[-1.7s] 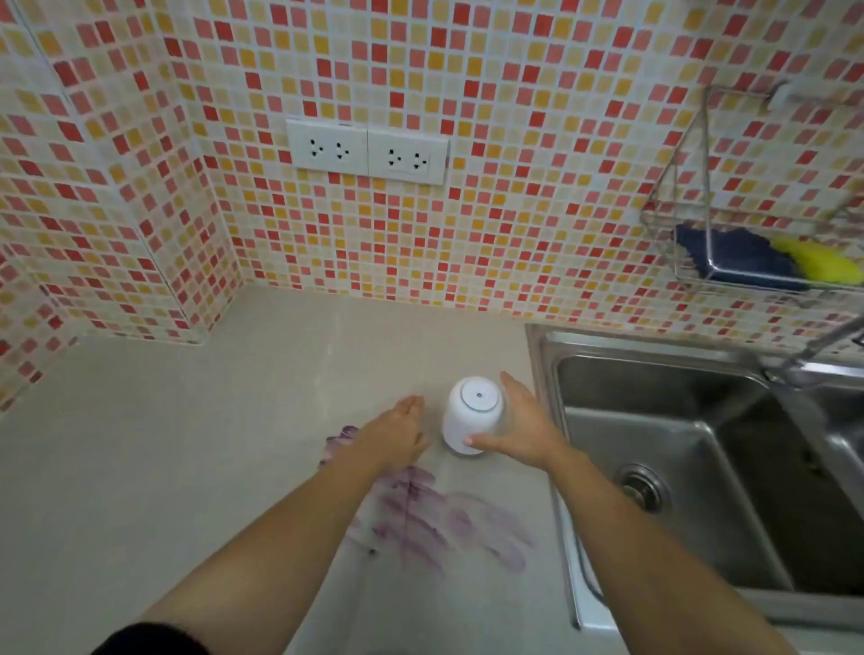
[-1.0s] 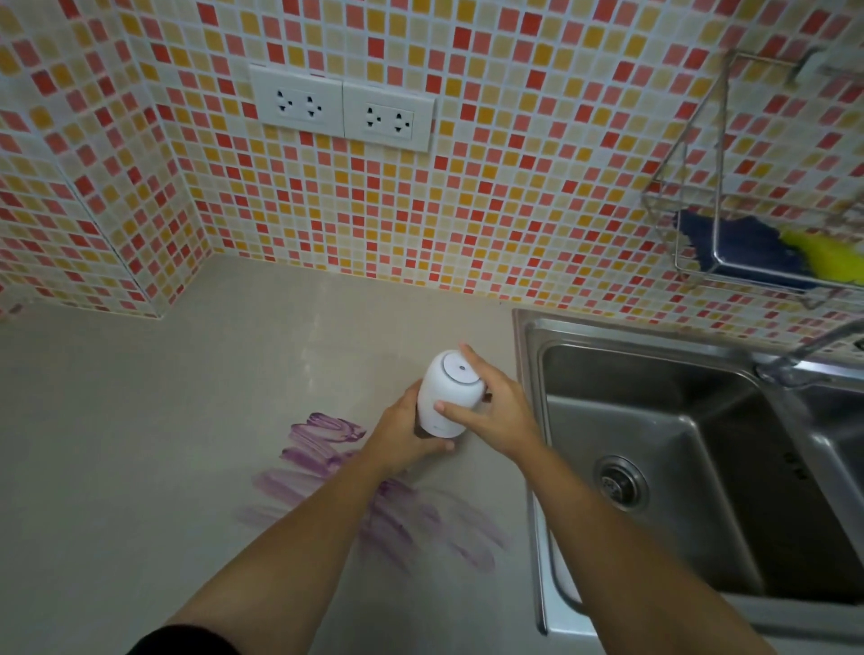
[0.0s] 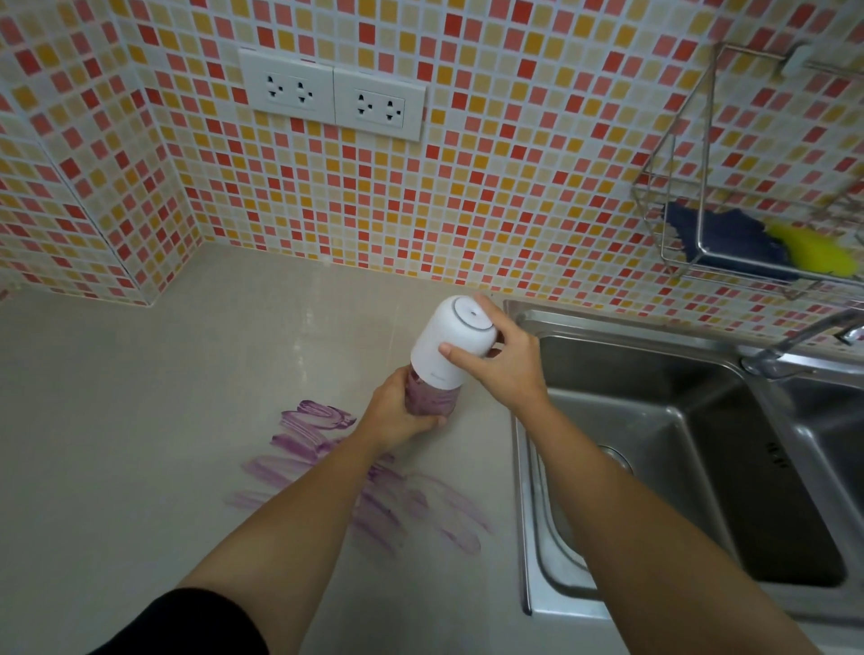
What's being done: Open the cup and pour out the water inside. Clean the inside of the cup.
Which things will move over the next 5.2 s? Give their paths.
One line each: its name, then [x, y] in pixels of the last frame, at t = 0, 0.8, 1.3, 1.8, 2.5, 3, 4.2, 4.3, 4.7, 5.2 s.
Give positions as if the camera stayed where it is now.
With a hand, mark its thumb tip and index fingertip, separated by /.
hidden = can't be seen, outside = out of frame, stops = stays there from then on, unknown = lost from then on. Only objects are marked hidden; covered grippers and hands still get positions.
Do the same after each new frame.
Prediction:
white cup-shaped cover: [452, 343] [472, 355] [451, 372] [439, 385] stops
clear plastic cup: [431, 394] [384, 351] [379, 347] [399, 294] [712, 381] [685, 413] [748, 384] [754, 385] [755, 395] [760, 397]
small purple-stained toothbrush: hidden [463, 319] [454, 362] stops
left hand: [449, 420]/[424, 369] [400, 385]/[375, 341] [396, 382]/[371, 335] [420, 332]/[395, 274] [721, 424]/[696, 351] [662, 435]/[677, 387] [761, 417]/[740, 368] [767, 419]/[746, 369] [773, 428]/[747, 383] [784, 433]/[753, 386]
right hand: [446, 344]/[478, 295] [486, 361]/[474, 365] [431, 406]/[461, 359] [452, 429]/[496, 363] [731, 426]/[754, 400] [782, 458]/[793, 428] [757, 414]/[760, 368] [756, 412]/[760, 369] [769, 440]/[786, 410] [778, 447]/[783, 416]

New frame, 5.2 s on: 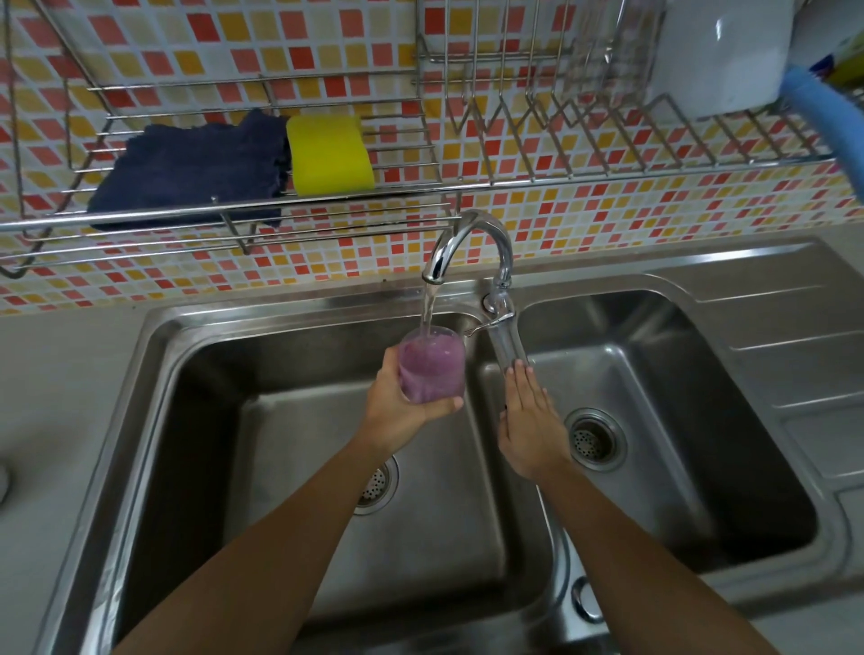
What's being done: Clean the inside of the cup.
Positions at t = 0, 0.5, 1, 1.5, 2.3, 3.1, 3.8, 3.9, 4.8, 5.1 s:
clear plastic cup: [431, 365] [427, 373] [428, 373] [415, 403] [384, 403] [272, 371] [236, 404] [261, 392] [307, 425] [314, 397]
yellow sponge: [329, 154] [329, 154] [329, 154] [329, 154] [329, 154] [307, 132] [270, 405] [292, 417] [361, 410] [373, 429]
chrome faucet handle: [491, 321] [491, 321] [488, 295] [503, 310] stops
left hand: [459, 407]/[426, 351] [453, 416]/[423, 357] [452, 416]/[421, 354] [424, 445]/[403, 378] [353, 405]/[385, 370] [303, 428]/[256, 335] [283, 450]/[238, 343] [300, 450]/[257, 338] [332, 486]/[311, 352] [325, 447]/[267, 345]
right hand: [507, 408]/[514, 364] [504, 346]/[508, 306] [491, 313]/[487, 303] [500, 392]/[512, 359] [509, 421]/[516, 373] [251, 157]/[320, 83] [269, 463]/[244, 375] [298, 476]/[268, 394] [364, 414]/[374, 420] [407, 433]/[343, 439]

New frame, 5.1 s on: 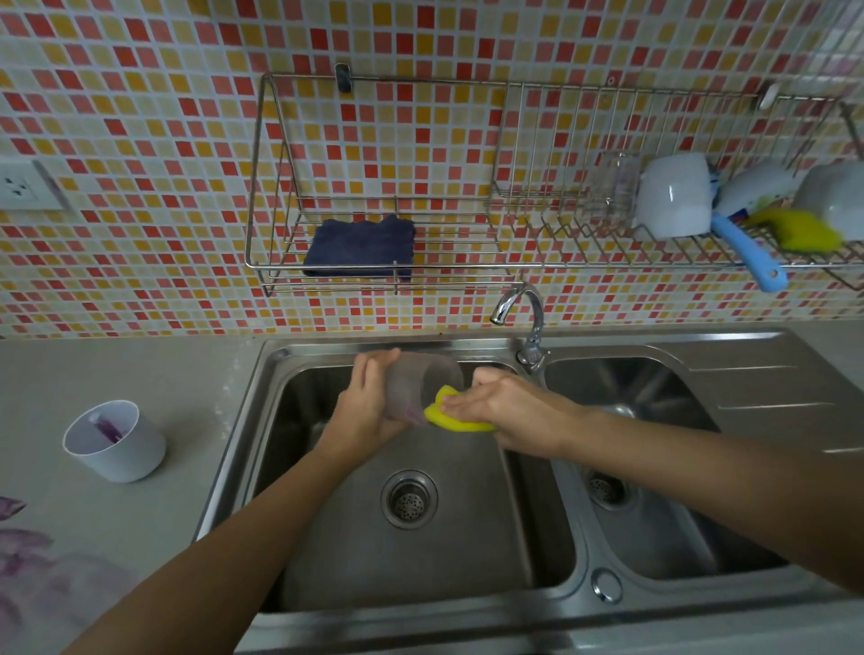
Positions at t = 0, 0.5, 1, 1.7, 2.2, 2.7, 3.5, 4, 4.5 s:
clear plastic cup: [421, 386] [436, 394] [449, 412] [462, 406] [461, 414] [464, 422] [461, 424] [460, 422] [445, 393]
yellow sponge: [455, 413] [460, 418] [472, 418] [486, 402] [485, 437] [488, 425] [488, 429] [484, 444] [479, 202]
left hand: [423, 422]/[398, 349] [442, 431]/[404, 366] [471, 454]/[444, 370] [479, 454]/[453, 368] [475, 452]/[445, 379] [484, 459]/[458, 370] [482, 469]/[458, 383] [481, 461]/[451, 386] [458, 429]/[420, 362]
right hand: [482, 411]/[442, 411] [469, 444]/[452, 427] [489, 416]/[482, 423] [519, 417]/[514, 425] [509, 468]/[487, 450] [511, 425]/[513, 436] [509, 437]/[510, 445] [486, 471]/[469, 439] [464, 218]/[478, 167]

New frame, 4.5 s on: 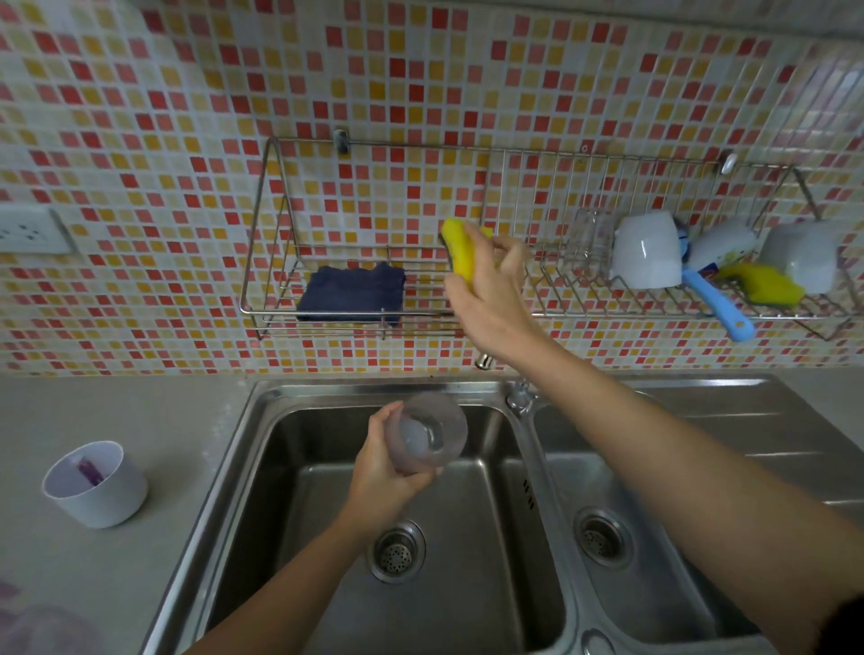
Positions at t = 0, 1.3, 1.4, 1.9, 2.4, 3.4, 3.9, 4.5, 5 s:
clear plastic cup: [427, 432] [462, 393] [468, 396] [469, 404] [461, 413] [465, 429] [459, 431] [459, 424] [445, 459]
yellow sponge: [459, 250] [441, 286] stops
left hand: [440, 469]/[403, 401] [483, 424]/[446, 382] [490, 425]/[452, 382] [494, 433]/[456, 398] [483, 438]/[449, 403] [484, 457]/[459, 416] [473, 462]/[452, 414] [472, 456]/[453, 408] [437, 480]/[436, 426]
right hand: [444, 265]/[457, 219] [513, 437]/[513, 383] [513, 437]/[504, 388] [514, 470]/[521, 446] [524, 474]/[531, 441] [520, 461]/[528, 441] [515, 419]/[496, 385] [532, 389]/[524, 392] [517, 470]/[530, 444]

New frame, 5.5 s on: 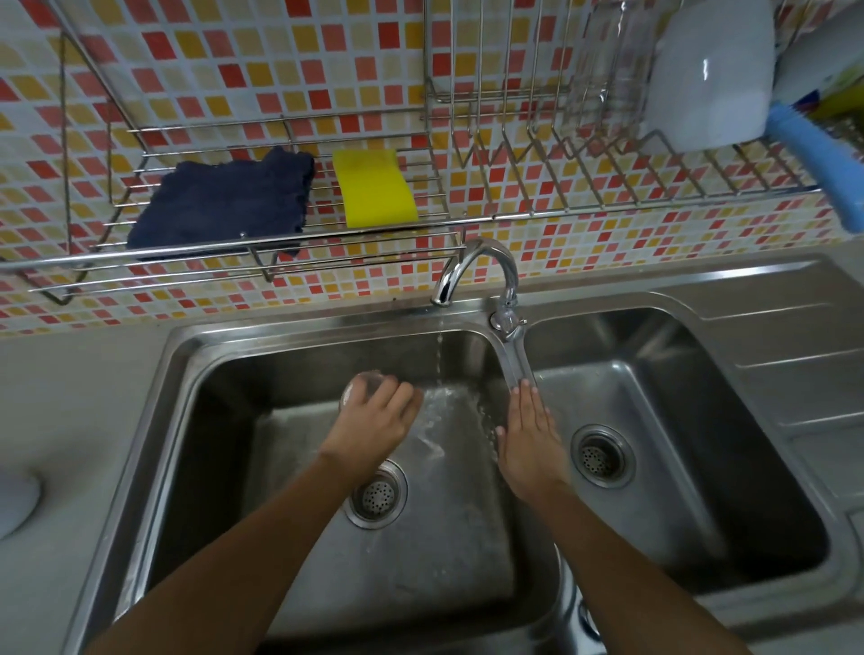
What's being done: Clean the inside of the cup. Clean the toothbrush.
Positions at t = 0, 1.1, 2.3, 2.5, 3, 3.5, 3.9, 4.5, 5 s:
white cup-shaped cover: [16, 501] [16, 501] outside stops
clear plastic cup: [369, 392] outside outside stops
small purple-stained toothbrush: hidden outside outside outside outside outside [5, 424] [197, 419] [315, 444]
yellow sponge: [374, 189] [374, 189] [374, 189] [374, 189] [374, 189] [374, 189] [368, 183] [288, 212] [412, 364]
left hand: [377, 433]/[408, 393] outside outside outside outside outside [38, 398]/[67, 382] [191, 418]/[203, 406] [302, 445]/[309, 446]
right hand: [504, 424]/[521, 388] [52, 488]/[104, 425] outside outside outside [12, 373]/[15, 309] [302, 159]/[389, 94] [236, 304]/[255, 173] [385, 425]/[411, 341]

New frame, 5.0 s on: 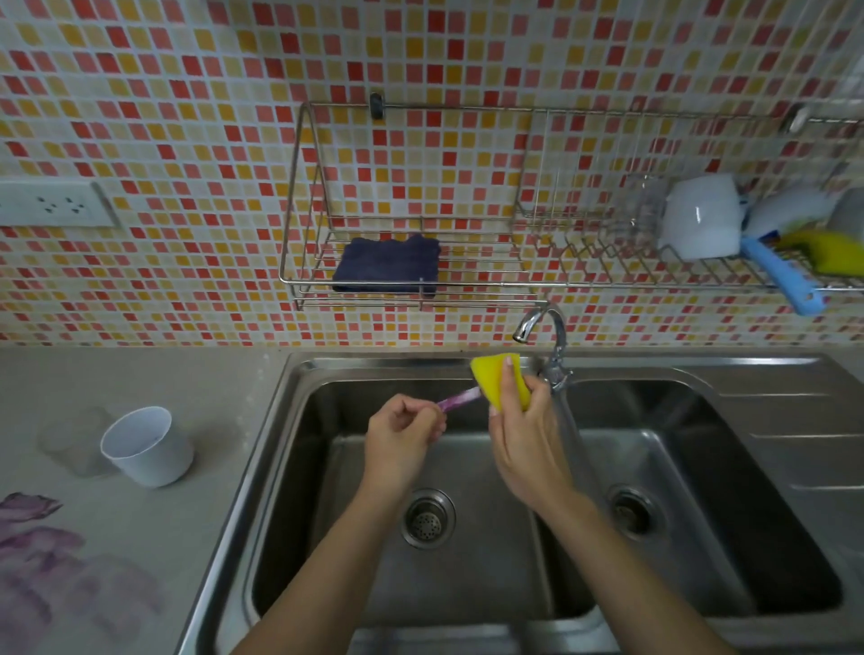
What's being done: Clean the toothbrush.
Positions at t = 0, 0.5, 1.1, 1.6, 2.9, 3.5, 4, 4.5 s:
small purple-stained toothbrush: [458, 400] [462, 414] [465, 420] [470, 416] [489, 426] [499, 418] [474, 408] [482, 410]
yellow sponge: [498, 380] [496, 385] [499, 392] [500, 400] [503, 411] [523, 412] [535, 398] [537, 409]
left hand: [433, 413]/[440, 413] [444, 419]/[451, 421] [455, 425]/[459, 432] [453, 424]/[457, 426] [479, 435]/[472, 444] [476, 442]/[478, 440] [454, 432]/[455, 427] [462, 433]/[460, 431]
right hand: [488, 408]/[511, 353] [483, 419]/[498, 360] [493, 424]/[511, 364] [497, 429]/[509, 374] [506, 435]/[525, 385] [526, 427]/[553, 386] [534, 406]/[554, 367] [539, 419]/[554, 375]

